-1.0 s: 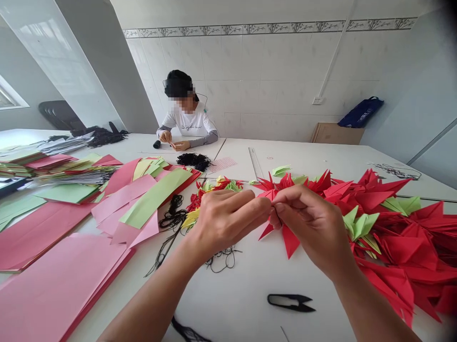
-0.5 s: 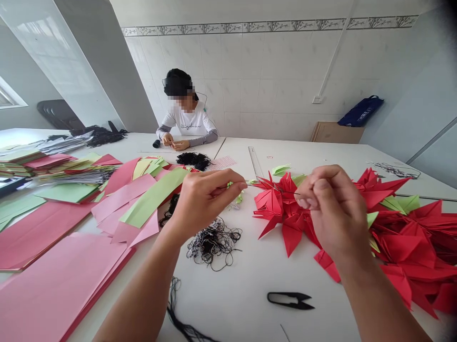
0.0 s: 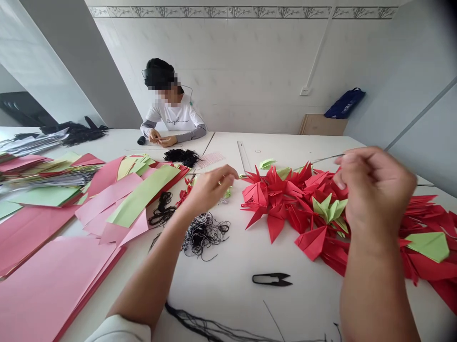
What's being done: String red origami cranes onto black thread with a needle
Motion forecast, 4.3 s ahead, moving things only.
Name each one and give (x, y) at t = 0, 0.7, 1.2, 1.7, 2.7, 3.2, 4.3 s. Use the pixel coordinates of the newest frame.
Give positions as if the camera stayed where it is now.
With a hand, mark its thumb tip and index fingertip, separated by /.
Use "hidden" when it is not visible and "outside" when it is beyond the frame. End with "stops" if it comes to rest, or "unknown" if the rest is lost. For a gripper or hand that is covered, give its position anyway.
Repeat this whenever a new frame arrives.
sewing needle: (279, 180) (294, 167) (282, 169) (281, 170) (257, 180) (271, 201) (262, 199)
black thread strand: (300, 166) (266, 246) (254, 238) (263, 239) (252, 231) (259, 237) (250, 227)
red origami crane: (253, 195) (232, 169) (240, 212) (237, 226) stops
red origami crane: hidden (253, 192) (253, 192) (253, 192) (252, 168) (267, 175) (257, 172)
left hand: (236, 183)/(239, 185) (229, 164)/(239, 164) (249, 201)/(254, 196) (247, 199)/(252, 201) (242, 172)/(244, 173) (255, 194)/(254, 202) (239, 178)/(241, 183)

